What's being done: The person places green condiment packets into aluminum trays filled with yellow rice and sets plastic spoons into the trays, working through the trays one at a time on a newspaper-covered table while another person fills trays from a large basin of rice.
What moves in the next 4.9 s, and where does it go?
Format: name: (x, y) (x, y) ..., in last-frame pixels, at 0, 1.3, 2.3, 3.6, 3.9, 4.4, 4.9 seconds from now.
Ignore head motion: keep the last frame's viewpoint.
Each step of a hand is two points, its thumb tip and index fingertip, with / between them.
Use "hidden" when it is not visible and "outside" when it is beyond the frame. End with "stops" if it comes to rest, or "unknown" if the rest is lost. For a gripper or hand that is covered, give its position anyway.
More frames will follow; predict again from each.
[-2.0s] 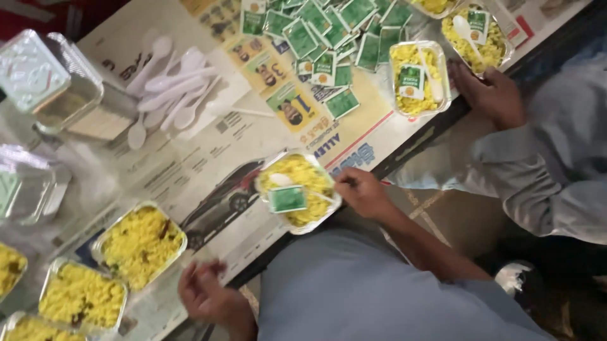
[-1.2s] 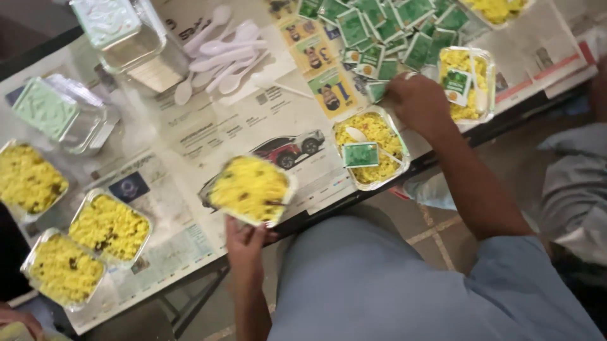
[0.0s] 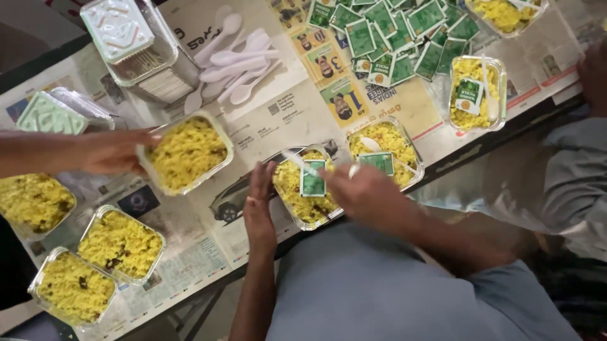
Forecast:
foil tray of yellow rice: (384, 154) (391, 145) (553, 102) (526, 87) stops
foil tray of yellow rice: (309, 187) (342, 168) (477, 116) (475, 92) stops
foil tray of yellow rice: (477, 93) (476, 83) (570, 56) stops
foil tray of yellow rice: (188, 152) (188, 152) (188, 152) (188, 152) (214, 142) (290, 184) (290, 184)
white plastic spoon: (303, 164) (470, 97) stops
white plastic spoon: hidden hidden hidden (257, 100) (312, 99) (338, 111) (350, 124)
left hand: (250, 198)/(257, 164) (335, 178)/(337, 172) (449, 113)/(436, 85) (234, 178)/(231, 173) (241, 157)/(250, 158) (234, 223)/(235, 210) (236, 223)/(246, 193)
right hand: (335, 189)/(323, 171) (522, 106)/(519, 108) outside (271, 97)/(272, 92) (323, 114)/(324, 103) (347, 121)/(349, 109) (365, 131)/(368, 123)

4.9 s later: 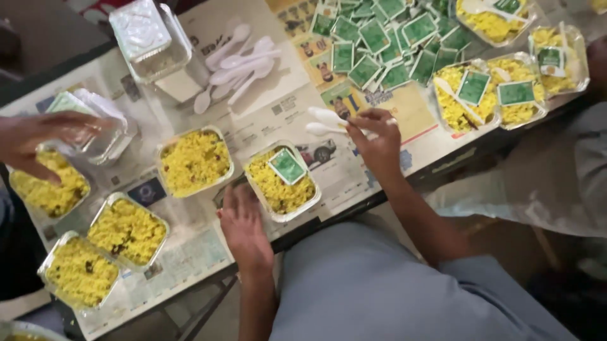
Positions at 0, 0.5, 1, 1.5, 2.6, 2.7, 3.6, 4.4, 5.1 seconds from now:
foil tray of yellow rice: (282, 181) (282, 181) (282, 181) (317, 185) (420, 103) stops
foil tray of yellow rice: (195, 162) (195, 162) (195, 162) (202, 164) (315, 185) stops
white plastic spoon: (334, 120) (266, 178) (254, 181) (411, 102) stops
white plastic spoon: (327, 129) (327, 130) (327, 130) (327, 130) (326, 132) (327, 133) (316, 132) (292, 171) (311, 173)
white plastic spoon: (328, 116) (328, 119) (328, 119) (328, 119) (328, 119) (328, 119) (308, 98) (327, 130) (327, 130)
left hand: (217, 213)/(231, 187) (213, 222)/(222, 196) (205, 210)/(199, 198) (233, 182)/(207, 181) (275, 206)/(273, 191) (274, 204)/(272, 189) (253, 190)/(247, 169) (256, 210)/(262, 200) (269, 211)/(259, 192)
right hand: (348, 127)/(351, 119) (289, 192)/(277, 182) (265, 202)/(264, 189) (355, 189)/(353, 189) (347, 142)/(351, 136) (339, 141)/(342, 136) (313, 109)/(315, 91) (299, 183)/(297, 172) (356, 84)/(358, 79)

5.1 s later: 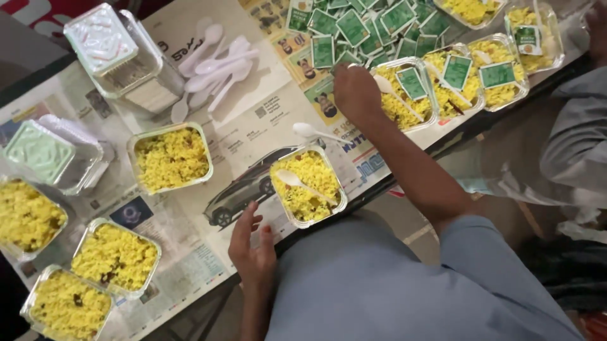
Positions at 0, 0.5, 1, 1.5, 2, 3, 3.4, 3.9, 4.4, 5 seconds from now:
foil tray of yellow rice: (307, 186) (321, 180) stops
foil tray of yellow rice: (171, 157) (171, 157) (181, 161) (251, 196) (260, 193) stops
foil tray of yellow rice: (116, 257) (116, 257) (116, 257) (116, 257) (116, 257) (208, 228) stops
foil tray of yellow rice: (67, 305) (67, 305) (67, 305) (67, 305) (67, 305) (67, 305) (67, 305) (73, 294) (151, 273) (149, 279)
green condiment packet: (345, 63) (323, 172) (317, 174) stops
green condiment packet: hidden hidden hidden hidden hidden (306, 59) (306, 59) (319, 55) (296, 78) (228, 198)
white plastic spoon: (316, 133) (316, 133) (316, 133) (310, 130) (301, 118) (250, 200) (266, 196) stops
left hand: (264, 222)/(252, 204) (293, 205)/(301, 185) (213, 179)/(182, 181) (257, 234)/(234, 210) (173, 264)/(169, 261) (225, 260)/(209, 252) (182, 282)/(177, 274) (117, 304)/(100, 310) (188, 295)/(167, 295) (186, 304)/(160, 303)
right hand: (339, 83)/(341, 78) (335, 186)/(332, 181) (343, 139)/(343, 134) (334, 138)/(338, 133) (301, 124)/(307, 113) (281, 215)/(271, 216) (276, 193)/(260, 198) (327, 74)/(318, 64) (311, 82)/(299, 74) (304, 131)/(300, 104)

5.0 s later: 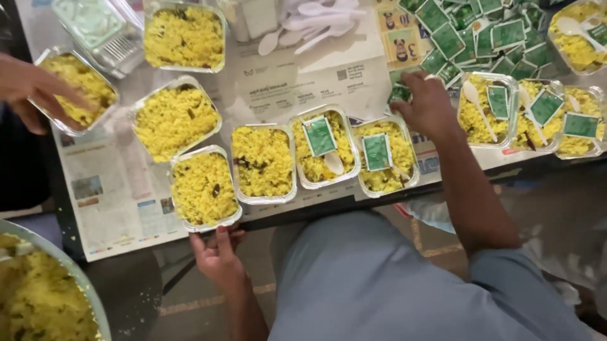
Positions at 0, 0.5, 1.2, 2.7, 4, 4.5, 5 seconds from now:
foil tray of yellow rice: (205, 189) (221, 199) stops
green condiment packet: (399, 94) (378, 105) (278, 161) stops
green condiment packet: hidden hidden hidden (182, 46) (207, 33) stops
bunch of green condiment packets: hidden hidden hidden hidden (411, 7) outside (220, 193)
left hand: (221, 229)/(192, 220) (154, 239)/(134, 232) (159, 231)/(168, 220) (208, 210)/(193, 215) (202, 270)/(203, 262) (219, 222)/(213, 211) (221, 194)/(217, 184)
right hand: (392, 107)/(402, 78) (371, 112)/(372, 89) (423, 34)/(439, 15) (173, 22)/(169, 10) (421, 13)/outside outside (223, 186)/(210, 171)

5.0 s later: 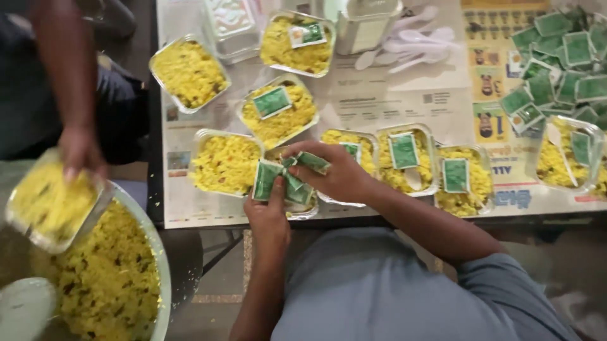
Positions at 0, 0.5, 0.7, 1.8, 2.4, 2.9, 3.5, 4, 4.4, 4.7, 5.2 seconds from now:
bunch of green condiment packets: (285, 178) (244, 218) (232, 218) (281, 202) (410, 155) hidden hidden hidden hidden hidden hidden
green condiment packet: hidden (246, 158) (233, 166) stops
green condiment packet: hidden hidden (245, 140) (195, 87) stops
bunch of white plastic spoons: hidden hidden hidden hidden (447, 44) (447, 44) (492, 38) (390, 211) (386, 218) (423, 232) (394, 221)
left hand: (281, 181)/(278, 172) (242, 216)/(237, 209) (229, 212)/(221, 198) (274, 203)/(266, 173) (395, 181)/(394, 139) (361, 208)/(364, 191) (369, 218)/(365, 202) (400, 222)/(408, 216) (393, 229)/(395, 226) (407, 254)/(406, 254) (393, 240)/(396, 239)
right hand: (294, 171)/(287, 155) (238, 160)/(217, 141) (235, 142)/(213, 120) (308, 7)/outside (405, 168)/(397, 161) (467, 76)/(479, 46) (510, 74)/(502, 76) (418, 230)/(408, 233) (421, 225)/(411, 211) (431, 237)/(422, 213) (453, 223)/(447, 206)

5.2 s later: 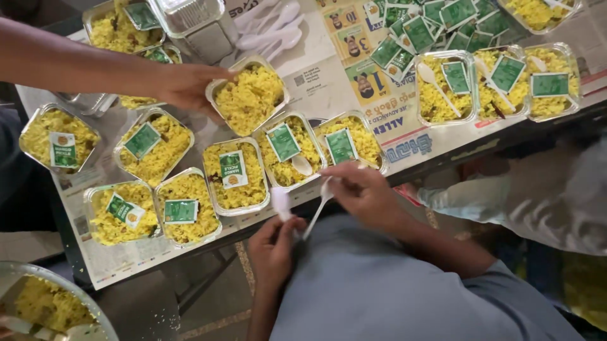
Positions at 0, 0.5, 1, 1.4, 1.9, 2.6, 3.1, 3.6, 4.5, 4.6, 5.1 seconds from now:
bunch of white plastic spoons: (283, 206) (257, 201) (186, 228) (150, 239) (175, 217) (196, 221) (184, 229) (198, 224) (218, 211) stops
white plastic spoon: (320, 205) (270, 151) (223, 177) (191, 174) (203, 175) stops
white plastic spoon: hidden hidden hidden hidden hidden (214, 219) (236, 89) (250, 87) stops
left hand: (291, 222)/(296, 219) (271, 213)/(278, 209) (207, 233)/(212, 226) (173, 243)/(178, 235) (196, 235)/(204, 230) (207, 238)/(215, 232) (200, 238)/(206, 230) (217, 230)/(222, 223) (245, 222)/(246, 224) stops
right hand: (331, 189)/(319, 175) (296, 168)/(286, 155) (247, 187)/(230, 176) (212, 195)/(203, 181) (174, 224)/(167, 191) (218, 211)/(209, 190) (264, 86)/(250, 84) (347, 35)/(360, 20) (237, 219)/(215, 191) (235, 214)/(223, 199) (230, 203)/(212, 187)

